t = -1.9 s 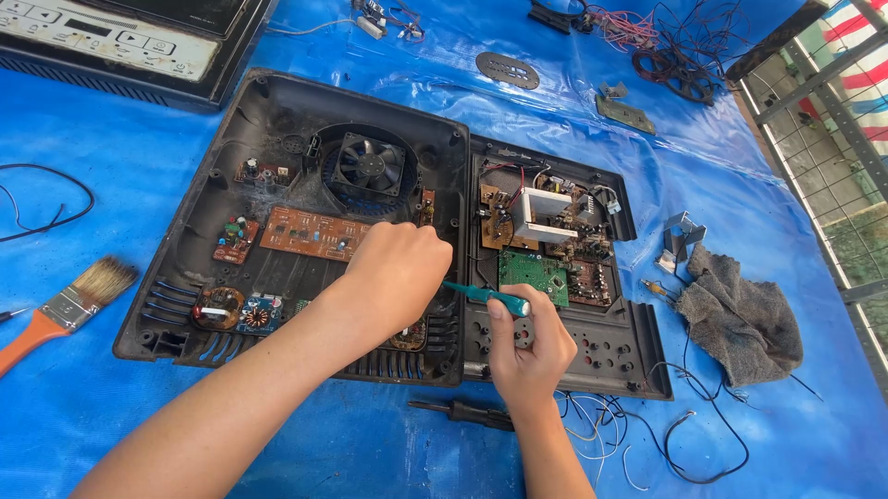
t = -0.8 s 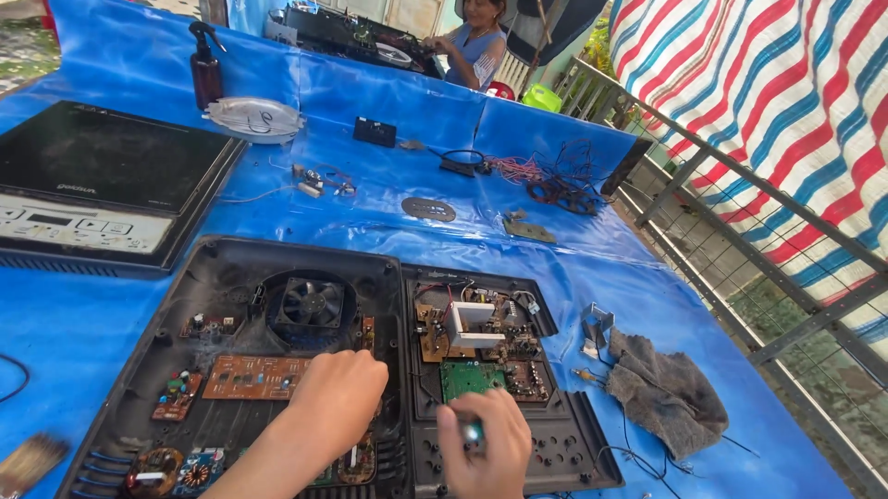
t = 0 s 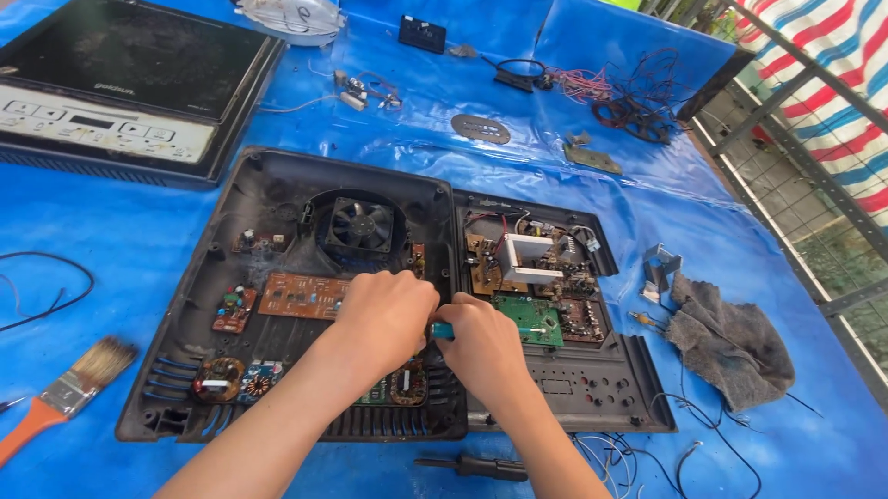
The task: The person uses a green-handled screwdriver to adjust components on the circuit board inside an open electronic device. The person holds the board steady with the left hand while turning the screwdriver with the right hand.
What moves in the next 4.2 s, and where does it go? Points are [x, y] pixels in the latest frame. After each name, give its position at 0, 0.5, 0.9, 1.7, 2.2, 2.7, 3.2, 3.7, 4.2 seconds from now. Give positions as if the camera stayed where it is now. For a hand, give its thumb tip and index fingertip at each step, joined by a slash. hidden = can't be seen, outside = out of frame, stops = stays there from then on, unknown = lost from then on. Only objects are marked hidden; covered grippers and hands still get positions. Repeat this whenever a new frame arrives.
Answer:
left hand: [415, 328]/[402, 324] [413, 316]/[404, 325] [408, 313]/[405, 327] [411, 321]/[411, 336] [412, 325]/[415, 331] [414, 325]/[417, 330] [414, 326]/[418, 329] [418, 337]/[421, 321] [414, 329]/[414, 327]

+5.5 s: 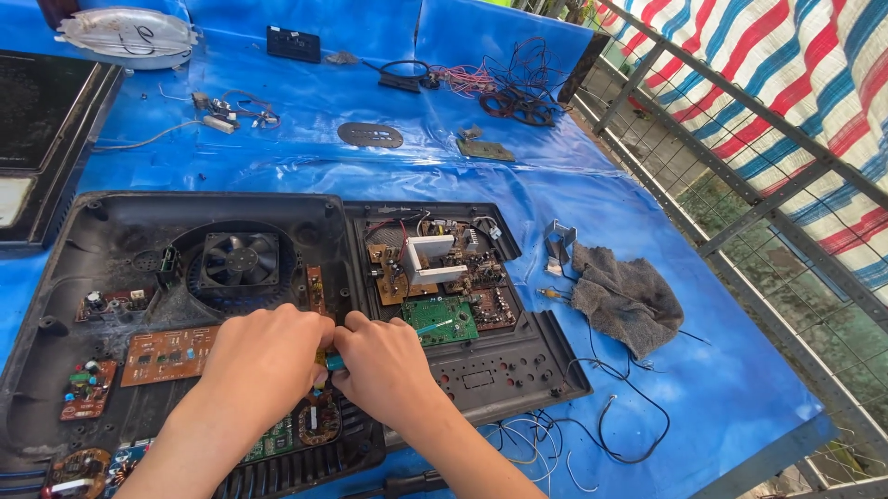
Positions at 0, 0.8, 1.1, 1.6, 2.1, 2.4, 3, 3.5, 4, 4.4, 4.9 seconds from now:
green-handled screwdriver: [333, 362] [336, 359] [336, 359] [341, 358] [373, 328] [436, 313] [380, 351] [377, 348] [378, 344] [385, 357] [386, 357]
left hand: [305, 366]/[313, 360] [308, 366]/[309, 362] [314, 368]/[299, 362] [316, 353]/[300, 358] stops
right hand: [343, 369]/[341, 350] [354, 363]/[341, 351] [352, 367]/[347, 353] [350, 366]/[348, 353] [363, 337]/[359, 326] [459, 288]/[433, 291] [372, 337]/[378, 345] [372, 336]/[378, 340] [372, 334]/[378, 339] [383, 332]/[387, 349] [387, 334]/[391, 351]

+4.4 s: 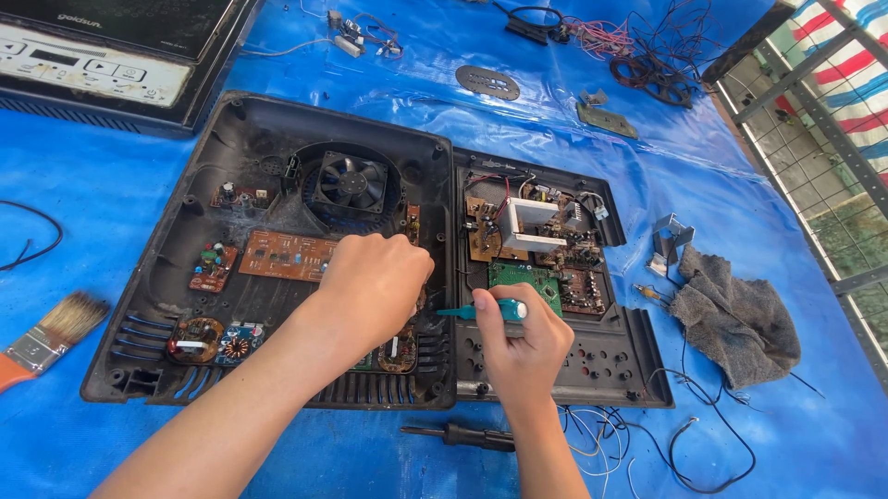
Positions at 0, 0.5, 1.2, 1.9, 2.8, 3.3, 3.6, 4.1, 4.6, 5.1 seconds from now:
green-handled screwdriver: [480, 312] [481, 312] [477, 310] [473, 307] [554, 327] [439, 301] stops
left hand: [402, 289]/[392, 294] [402, 290]/[395, 293] [387, 290]/[400, 299] [398, 284]/[395, 294] [377, 285]/[397, 301] [407, 278]/[395, 294] [406, 277]/[393, 299] [409, 278]/[395, 297] [406, 268]/[394, 300] [405, 267]/[394, 297]
right hand: [484, 288]/[483, 305] [487, 290]/[486, 308] [479, 296]/[483, 304] [477, 288]/[477, 299] [521, 303]/[529, 297] [442, 313]/[435, 303] [440, 308]/[437, 316] [438, 308]/[443, 318] [443, 304]/[443, 317] [448, 305]/[441, 317]

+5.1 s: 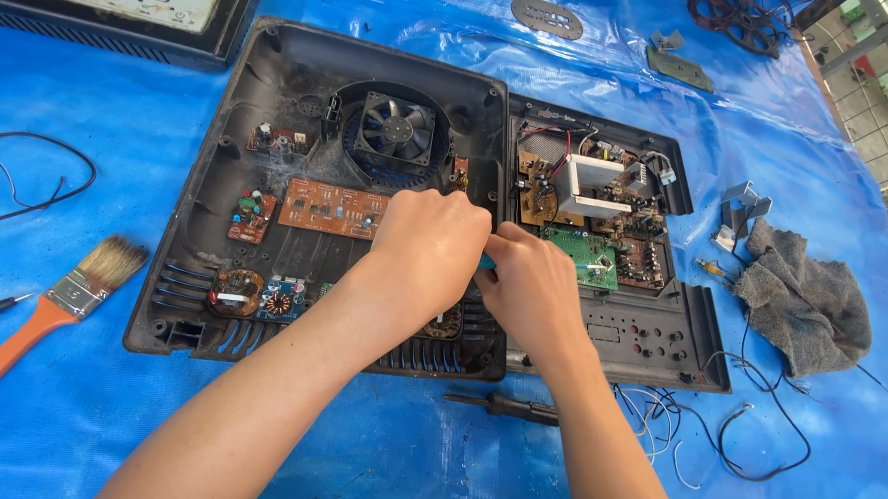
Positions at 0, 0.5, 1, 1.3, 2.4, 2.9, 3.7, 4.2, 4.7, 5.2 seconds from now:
green-handled screwdriver: [486, 262] [488, 264] [562, 242] [732, 259] [546, 266] [538, 273] stops
left hand: [457, 226]/[446, 260] [455, 245]/[449, 263] [445, 249]/[441, 270] [426, 254]/[443, 275] [448, 252]/[441, 261] [449, 244]/[441, 263] [444, 245]/[440, 265] [449, 242]/[440, 263] [448, 256]/[441, 254] [448, 258]/[441, 257]
right hand: [498, 270]/[491, 283] [499, 267]/[488, 282] [527, 231]/[529, 216] [772, 231]/[725, 214] [554, 264]/[549, 255] [540, 266]/[539, 258] [546, 266]/[543, 256] [543, 265]/[542, 257] [547, 267]/[542, 263] [539, 264]/[539, 258]

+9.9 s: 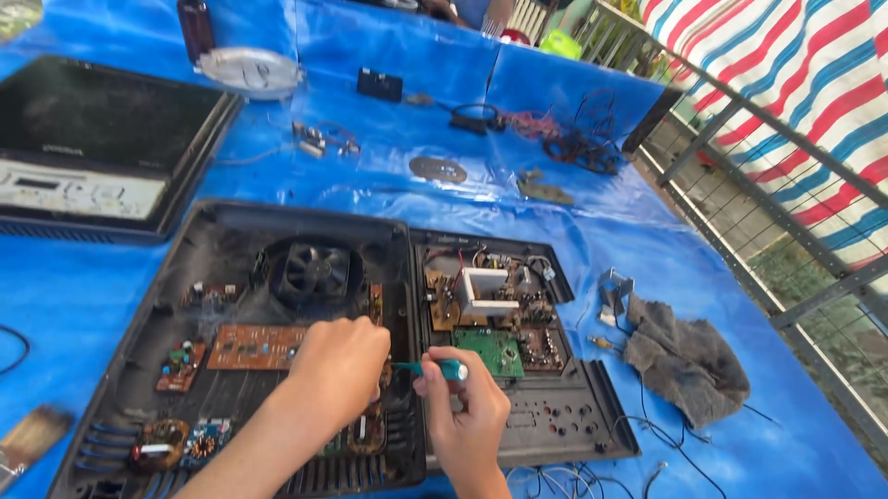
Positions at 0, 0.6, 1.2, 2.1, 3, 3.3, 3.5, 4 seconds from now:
green-handled screwdriver: [429, 369] [433, 368] [432, 369] [433, 372] [443, 376] [450, 390] [443, 380] [435, 372]
right hand: [431, 366]/[428, 358] [439, 363]/[433, 356] [434, 366]/[431, 358] [435, 365]/[431, 359] [444, 368]/[441, 364] [455, 384]/[445, 380] [446, 371]/[441, 372] [436, 365]/[434, 361]

